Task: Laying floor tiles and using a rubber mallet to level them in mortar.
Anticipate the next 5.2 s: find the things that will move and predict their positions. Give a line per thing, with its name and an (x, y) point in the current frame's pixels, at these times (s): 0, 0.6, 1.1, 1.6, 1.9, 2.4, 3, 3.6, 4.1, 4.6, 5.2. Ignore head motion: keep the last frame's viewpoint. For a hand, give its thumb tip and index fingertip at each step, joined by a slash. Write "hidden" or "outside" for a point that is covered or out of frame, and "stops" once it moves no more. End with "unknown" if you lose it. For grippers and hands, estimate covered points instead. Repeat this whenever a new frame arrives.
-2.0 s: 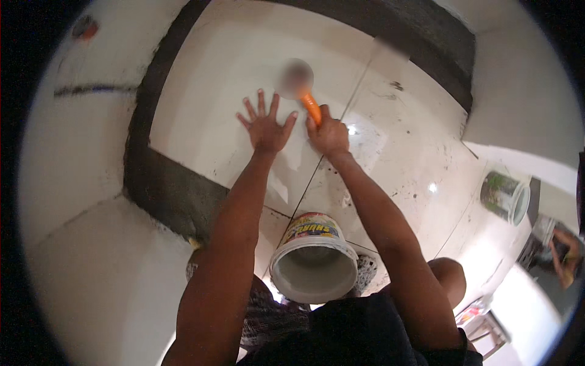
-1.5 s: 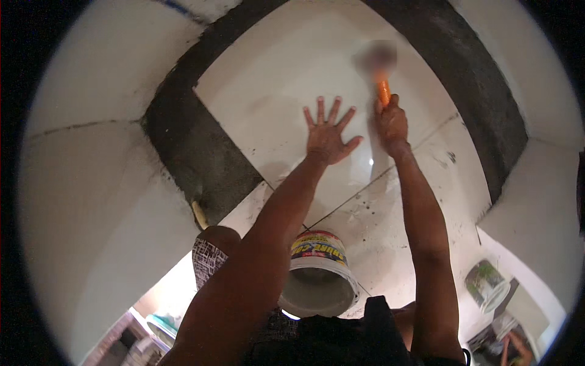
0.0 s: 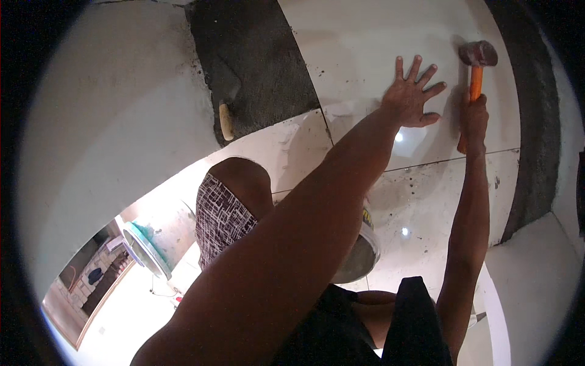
rubber mallet with orange handle: (476, 79) (414, 99) (395, 55) (400, 34) (442, 67) (437, 66) (438, 68) (436, 67) (434, 61) stops
left hand: (439, 120)/(443, 83) (337, 85)/(340, 28) (338, 93)/(337, 26) (341, 91)/(339, 29) (343, 89)/(339, 32) (271, 1)/outside outside outside outside outside outside
right hand: (464, 89)/(472, 96) (410, 125)/(422, 128) (388, 77)/(404, 80) (395, 55)/(414, 61) (426, 83)/(440, 93) (424, 83)/(438, 94) (424, 84)/(437, 96) (422, 82)/(434, 94) (420, 75)/(434, 87) (417, 75)/(430, 89) (417, 76)/(430, 88)

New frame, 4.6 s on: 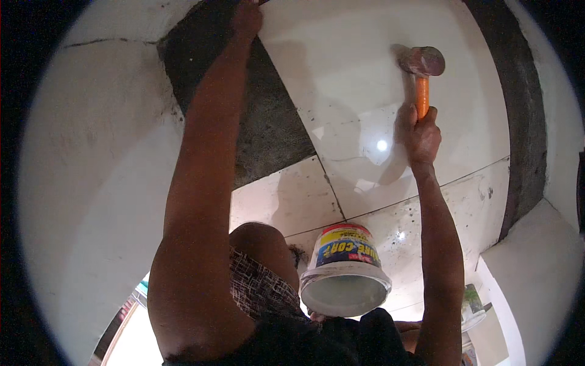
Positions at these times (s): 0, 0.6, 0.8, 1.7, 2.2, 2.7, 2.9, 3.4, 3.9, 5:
left hand: (266, 1)/outside outside/(248, 8) (267, 0)/(254, 7) (255, 9)/(251, 13) outside outside outside/(268, 4) outside (231, 15)/(227, 10) (253, 25)/(241, 17)

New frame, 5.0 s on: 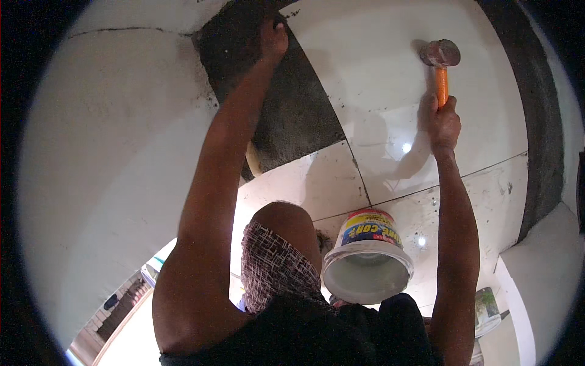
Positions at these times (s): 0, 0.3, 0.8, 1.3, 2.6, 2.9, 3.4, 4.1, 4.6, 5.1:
rubber mallet with orange handle: (441, 77) (440, 77) (442, 79) (439, 79) (432, 79) (431, 80) (428, 80) (435, 73) (434, 73) (429, 66)
left hand: (285, 23)/(273, 15) (280, 24)/(278, 29) outside (283, 2)/(275, 0) outside outside outside (276, 11)/(253, 6) outside (358, 69)/(339, 43)
right hand: (432, 96)/(443, 103) (432, 96)/(443, 104) (433, 97)/(445, 104) (430, 97)/(441, 105) (426, 100)/(437, 104) (425, 100)/(436, 104) (424, 100)/(434, 103) (428, 95)/(439, 101) (427, 95)/(439, 101) (423, 91)/(433, 95)

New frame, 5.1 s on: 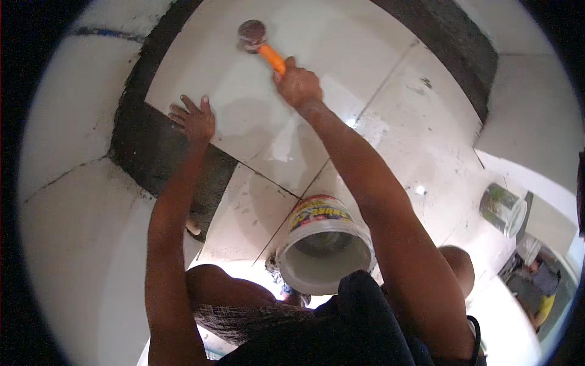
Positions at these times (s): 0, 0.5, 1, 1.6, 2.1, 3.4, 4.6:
rubber mallet with orange handle: (266, 52) (265, 54) (318, 84) (334, 102) (245, 83) (306, 6) (436, 207)
left hand: (223, 100)/(198, 91) (303, 136)/(286, 101) (293, 121)/(266, 100) (298, 136)/(274, 113) (301, 124)/(273, 104) (296, 128)/(271, 107) (289, 126)/(264, 104)
right hand: (275, 75)/(290, 69) (279, 79)/(290, 70) (327, 108)/(338, 96) (343, 123)/(352, 114) (260, 98)/(269, 83) (308, 22)/(323, 22) (426, 217)/(432, 220)

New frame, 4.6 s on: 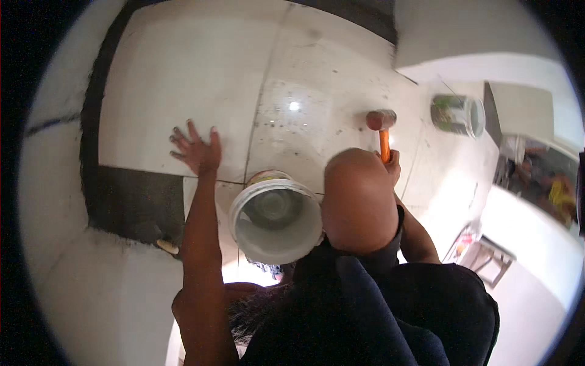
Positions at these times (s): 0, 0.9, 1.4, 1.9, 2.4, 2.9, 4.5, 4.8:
rubber mallet with orange handle: (384, 139) hidden hidden hidden hidden hidden (383, 189) (383, 189)
left hand: (214, 129)/(187, 121) (215, 131)/(189, 123) (216, 131)/(191, 123) (218, 129)/(193, 120) (203, 134)/(185, 120) (109, 173)/(101, 172) (243, 239)/(234, 236) (234, 255)/(230, 257)
right hand: (377, 152)/(386, 153) (309, 66)/(314, 43) (298, 36)/(297, 16) (339, 7)/outside (387, 95)/(386, 77) (387, 89)/(385, 77) (219, 223)/(213, 211) (348, 231)/(346, 224)

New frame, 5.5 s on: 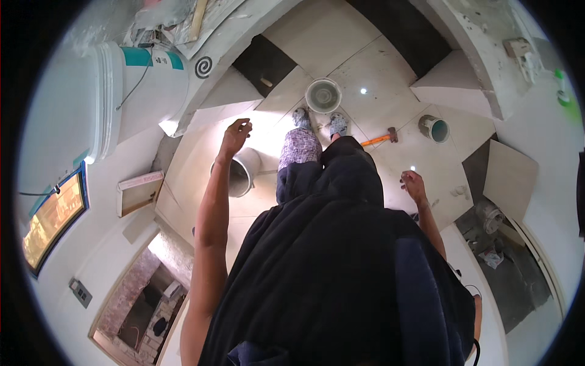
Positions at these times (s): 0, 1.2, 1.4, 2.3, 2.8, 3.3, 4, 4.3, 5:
left hand: (250, 126)/(249, 122) (264, 114)/(264, 112) (302, 125)/(301, 124) (440, 121)/(438, 126) (426, 118)/(427, 121) (422, 120)/(423, 123) (425, 135)/(423, 133) (431, 131)/(429, 130) (462, 159)/(463, 158)
right hand: (404, 176)/(401, 177) (381, 236)/(378, 238) (382, 248)/(380, 247) (427, 128)/(427, 131) (411, 133)/(411, 132) (439, 132)/(438, 128) (418, 130)/(419, 131) (431, 130)/(429, 132) (460, 149)/(456, 149)

